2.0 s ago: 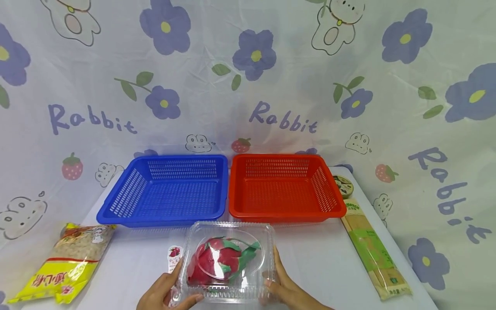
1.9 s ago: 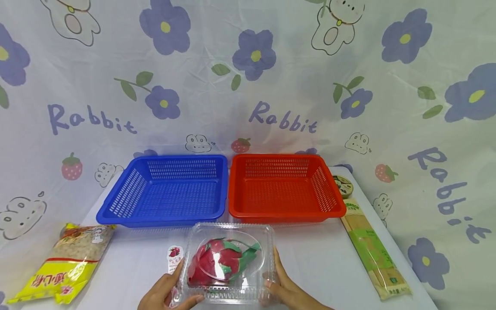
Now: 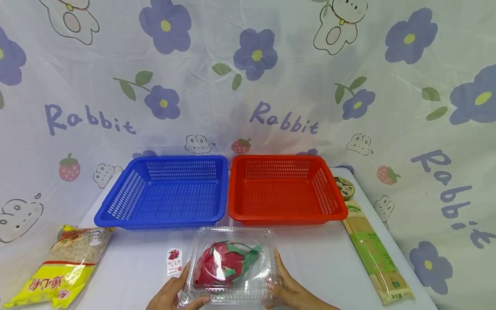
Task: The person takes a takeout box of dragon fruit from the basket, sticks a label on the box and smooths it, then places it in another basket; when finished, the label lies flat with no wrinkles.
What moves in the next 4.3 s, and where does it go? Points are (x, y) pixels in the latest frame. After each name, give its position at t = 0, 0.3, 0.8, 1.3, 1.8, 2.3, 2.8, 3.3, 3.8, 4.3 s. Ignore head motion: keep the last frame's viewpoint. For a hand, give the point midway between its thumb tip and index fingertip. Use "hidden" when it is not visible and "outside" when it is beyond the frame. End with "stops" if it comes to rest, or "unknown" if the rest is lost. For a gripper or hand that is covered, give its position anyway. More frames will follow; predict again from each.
left hand: (193, 286) (192, 286) (193, 288) (194, 290) (186, 291) (163, 278) (162, 271) (162, 271) (164, 268) (166, 271)

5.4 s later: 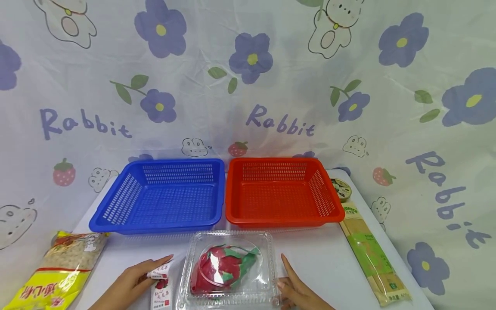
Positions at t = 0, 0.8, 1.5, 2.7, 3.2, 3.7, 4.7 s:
dragon fruit label sticker: (160, 270) (168, 242) (212, 251) (234, 249) (235, 252) (239, 252) (262, 228)
white label backing strip: (162, 282) (166, 263) (208, 275) (229, 273) (231, 274) (233, 277) (194, 291)
left hand: (159, 271) (159, 253) (198, 261) (216, 259) (218, 263) (219, 268) (164, 290)
right hand: (277, 271) (287, 248) (228, 261) (226, 260) (225, 264) (229, 262) (257, 230)

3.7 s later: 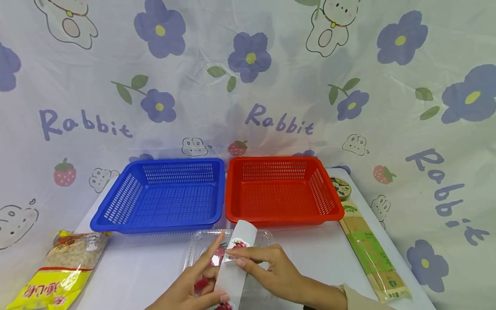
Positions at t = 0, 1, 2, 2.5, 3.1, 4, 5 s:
dragon fruit label sticker: (237, 251) (260, 227) (256, 241) (254, 242) (254, 243) (237, 251) (235, 250)
white label backing strip: (231, 276) (193, 290) (162, 278) stops
left hand: (218, 266) (164, 288) (150, 274) (155, 276) (153, 269) (222, 265) (222, 261)
right hand: (228, 261) (256, 229) (250, 241) (249, 243) (248, 245) (228, 260) (233, 249)

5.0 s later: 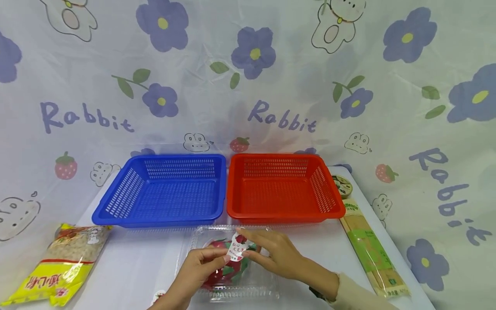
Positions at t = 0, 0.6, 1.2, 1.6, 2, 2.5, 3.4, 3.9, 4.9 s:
left hand: (224, 257) (230, 261) (230, 261) (220, 254) (211, 246) (202, 243) (183, 251) (185, 252) (191, 267)
right hand: (235, 246) (229, 250) (230, 251) (231, 252) (225, 252) (220, 266) (271, 244) (266, 249) (266, 254)

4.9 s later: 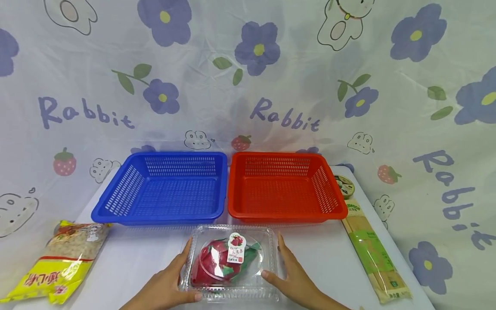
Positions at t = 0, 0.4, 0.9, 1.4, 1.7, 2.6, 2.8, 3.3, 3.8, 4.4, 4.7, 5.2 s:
clear plastic box of dragon fruit: (231, 263) (231, 263) (232, 263) (232, 263) (231, 264) (231, 263) (231, 263) (233, 261) (234, 259) (235, 258) (237, 256) (240, 252)
dragon fruit label sticker: (236, 248) (237, 248) (237, 249) (237, 249) (237, 249) (237, 247) (238, 248) (239, 246) (240, 244) (242, 241) (243, 239) (246, 234)
right hand: (267, 255) (263, 259) (263, 261) (261, 269) (261, 271) (265, 268) (265, 267) (266, 265) (268, 252) (272, 247) (274, 243) (278, 236)

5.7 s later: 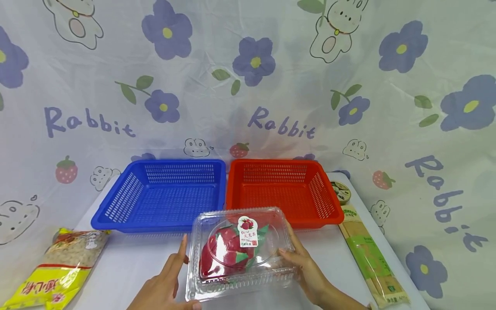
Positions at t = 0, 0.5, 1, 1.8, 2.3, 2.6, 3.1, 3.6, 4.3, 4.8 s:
clear plastic box of dragon fruit: (242, 251) (243, 247) (246, 242) (250, 230) (254, 225) (255, 224) (256, 220) (259, 215) (260, 206) (264, 203)
dragon fruit label sticker: (248, 232) (250, 228) (253, 223) (257, 213) (261, 208) (261, 208) (263, 204) (266, 200) (267, 192) (269, 188)
left hand: (188, 270) (188, 273) (189, 273) (204, 267) (208, 261) (209, 254) (210, 242) (213, 236) (216, 226) (219, 222)
right hand: (280, 236) (282, 233) (287, 227) (288, 219) (290, 215) (291, 214) (291, 212) (294, 207) (294, 199) (296, 196)

